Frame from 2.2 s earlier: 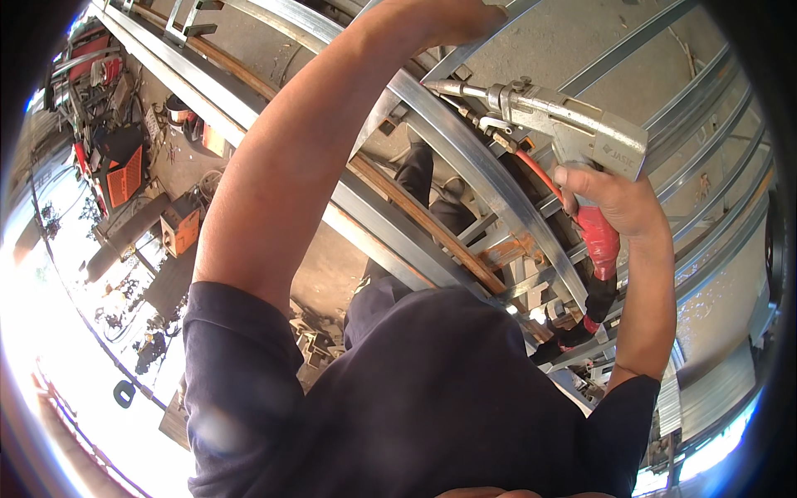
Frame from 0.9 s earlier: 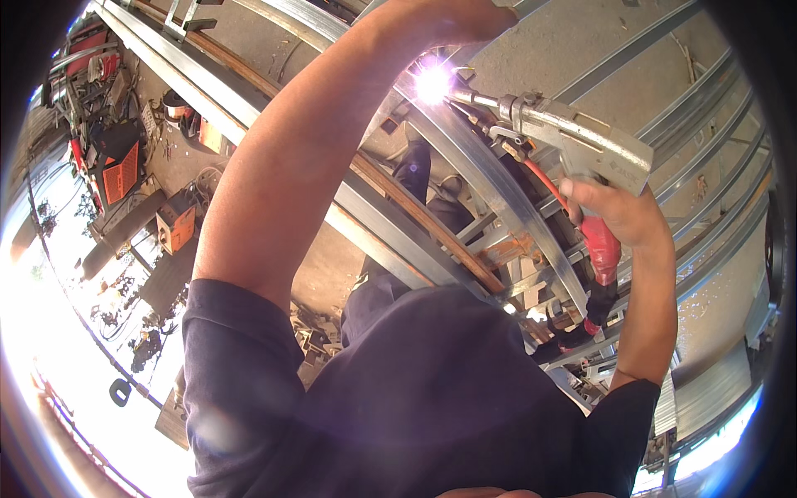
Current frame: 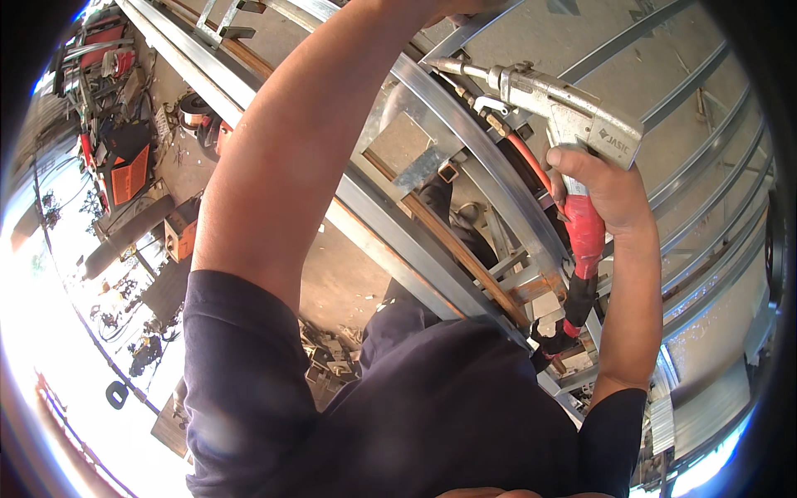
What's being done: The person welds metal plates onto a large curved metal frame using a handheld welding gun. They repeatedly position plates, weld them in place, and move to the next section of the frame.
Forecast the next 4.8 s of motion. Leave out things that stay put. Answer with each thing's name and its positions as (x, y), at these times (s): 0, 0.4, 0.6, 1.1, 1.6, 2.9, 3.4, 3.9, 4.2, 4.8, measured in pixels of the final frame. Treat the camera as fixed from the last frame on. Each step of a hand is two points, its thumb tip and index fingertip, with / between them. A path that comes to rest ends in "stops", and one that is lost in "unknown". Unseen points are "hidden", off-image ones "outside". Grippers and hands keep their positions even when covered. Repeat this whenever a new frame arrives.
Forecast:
handheld welding gun with red-taped grip: (582, 127) (578, 125) (575, 126) (581, 128) (586, 133) (641, 467) outside hidden (524, 17) (508, 38)
left hand: (503, 6)/(472, 7) outside/(490, 8) outside/(483, 10) (503, 7)/(476, 13) (505, 6)/(478, 6) (324, 237)/(320, 220) (277, 155)/(279, 135) (259, 31)/(274, 12) outside outside
right hand: (553, 158)/(551, 148) (549, 153)/(548, 143) (549, 156)/(546, 146) (555, 161)/(553, 150) (561, 164)/(558, 152) (630, 482)/(647, 437) outside unknown

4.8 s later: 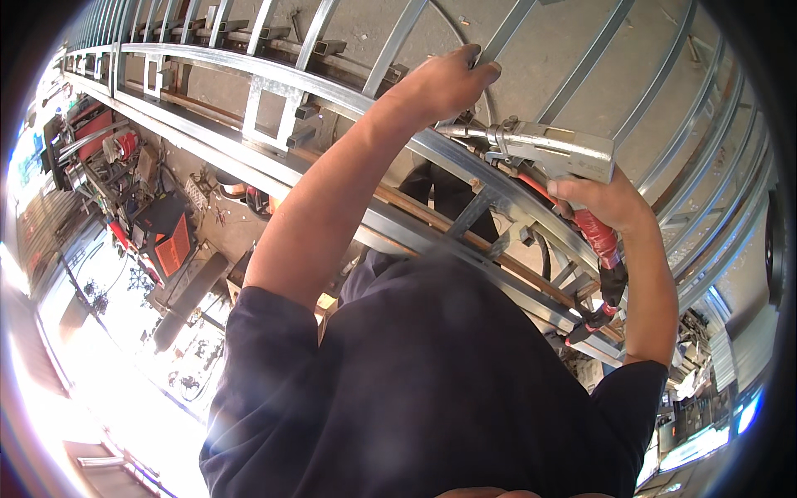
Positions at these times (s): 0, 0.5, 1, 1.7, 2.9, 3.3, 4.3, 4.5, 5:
handheld welding gun with red-taped grip: (570, 158) (570, 161) (574, 163) (588, 165) (502, 109) (506, 109) (457, 106) (458, 102) (499, 295)
left hand: (497, 73)/(472, 55) (501, 69)/(474, 48) (502, 66)/(468, 47) (417, 1)/outside (426, 18)/(420, 26) (428, 17)/(420, 29) outside outside outside
right hand: (553, 187)/(542, 149) (549, 191)/(540, 155) (555, 191)/(550, 165) (573, 192)/(567, 166) (482, 142)/(480, 128) (486, 145)/(484, 129) (424, 136)/(439, 115) (436, 135)/(446, 123) (432, 323)/(490, 257)

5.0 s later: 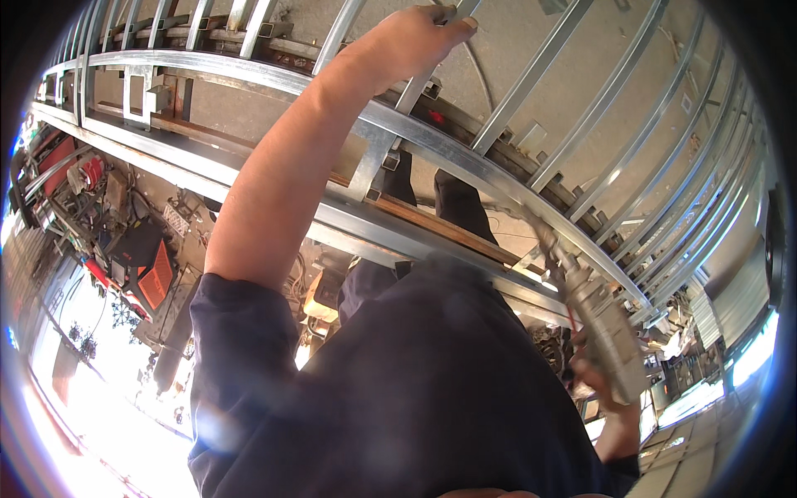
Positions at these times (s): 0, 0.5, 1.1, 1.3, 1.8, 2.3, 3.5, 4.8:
handheld welding gun with red-taped grip: (606, 339) (552, 145) (555, 141) (555, 141) (559, 142) (583, 172) hidden (678, 241)
left hand: (477, 28)/(455, 24) (475, 24)/(445, 41) (474, 25)/(451, 20) (473, 26)/(448, 24) (493, 15)/(448, 26) outside (179, 134)/(182, 105) (383, 240)/(386, 231)
right hand: (567, 366)/(590, 308) (536, 176)/(525, 156) (537, 172)/(525, 153) (536, 173)/(524, 152) (540, 176)/(529, 151) (560, 194)/(551, 169) unknown

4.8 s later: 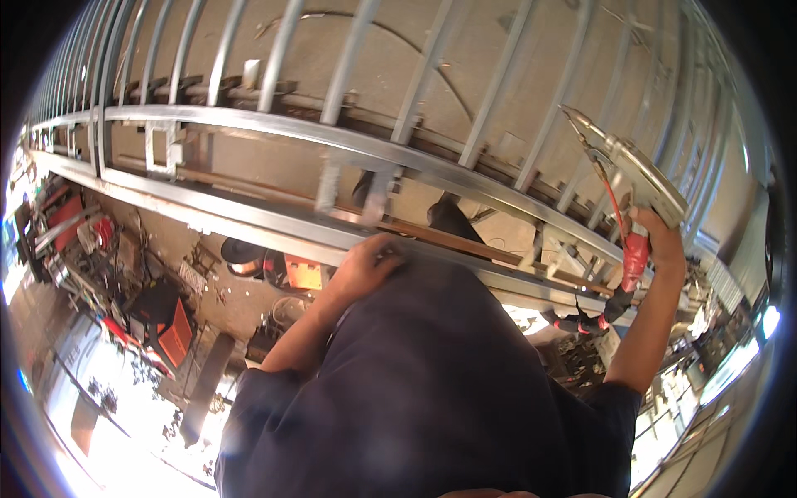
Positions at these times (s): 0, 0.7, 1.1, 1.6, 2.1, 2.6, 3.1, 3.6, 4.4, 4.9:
handheld welding gun with red-taped grip: (648, 190) (641, 203) (631, 188) (639, 194) (649, 214) (658, 242) stops
rectangular silver metal plate: hidden hidden hidden hidden hidden (672, 299) (672, 299) (672, 299) (671, 295) (640, 341)
left hand: (395, 256)/(396, 249) (458, 294)/(456, 285) (447, 300)/(446, 289) (420, 301)/(418, 291) (432, 300)/(429, 293) (519, 320)/(516, 311) (560, 319)/(559, 307) (550, 312)/(554, 299) (553, 315)/(557, 300) (627, 333)/(618, 310)
right hand: (633, 211)/(626, 203) (637, 216)/(628, 211) (626, 208)/(629, 198) (628, 218)/(640, 207) (636, 229)/(647, 225) (644, 250)/(648, 248) (632, 298)/(638, 296) (654, 299)/(650, 300) (663, 304)/(662, 303) (619, 329)/(618, 321)

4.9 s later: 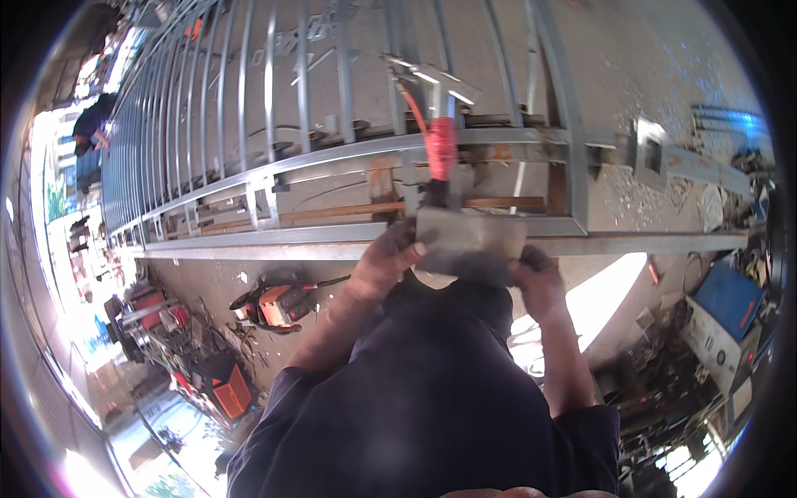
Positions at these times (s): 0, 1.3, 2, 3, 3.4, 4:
rectangular silver metal plate: (470, 245) (247, 293) (247, 168) (161, 273) (164, 273) (144, 276)
left hand: (422, 245)/(416, 220) (255, 293)/(259, 288) (262, 325)/(269, 322) (216, 322)/(222, 322) (206, 320)/(212, 320) (189, 320)/(194, 320)
right hand: (515, 265)/(513, 252) (281, 249)/(294, 247) (251, 162)/(264, 146) (167, 269)/(168, 265) (169, 270)/(171, 266) (147, 273)/(150, 270)

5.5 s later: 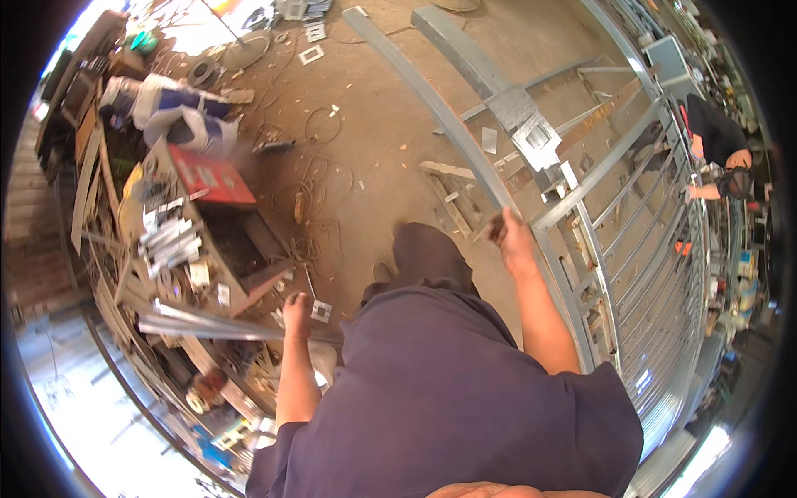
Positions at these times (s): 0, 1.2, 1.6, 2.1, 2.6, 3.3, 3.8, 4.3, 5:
rectangular silver metal plate: (489, 228) outside outside outside outside outside outside outside outside
left hand: (304, 293)/(305, 291) outside outside outside outside outside outside outside outside
right hand: (506, 207)/(497, 213) outside outside outside outside outside outside outside outside

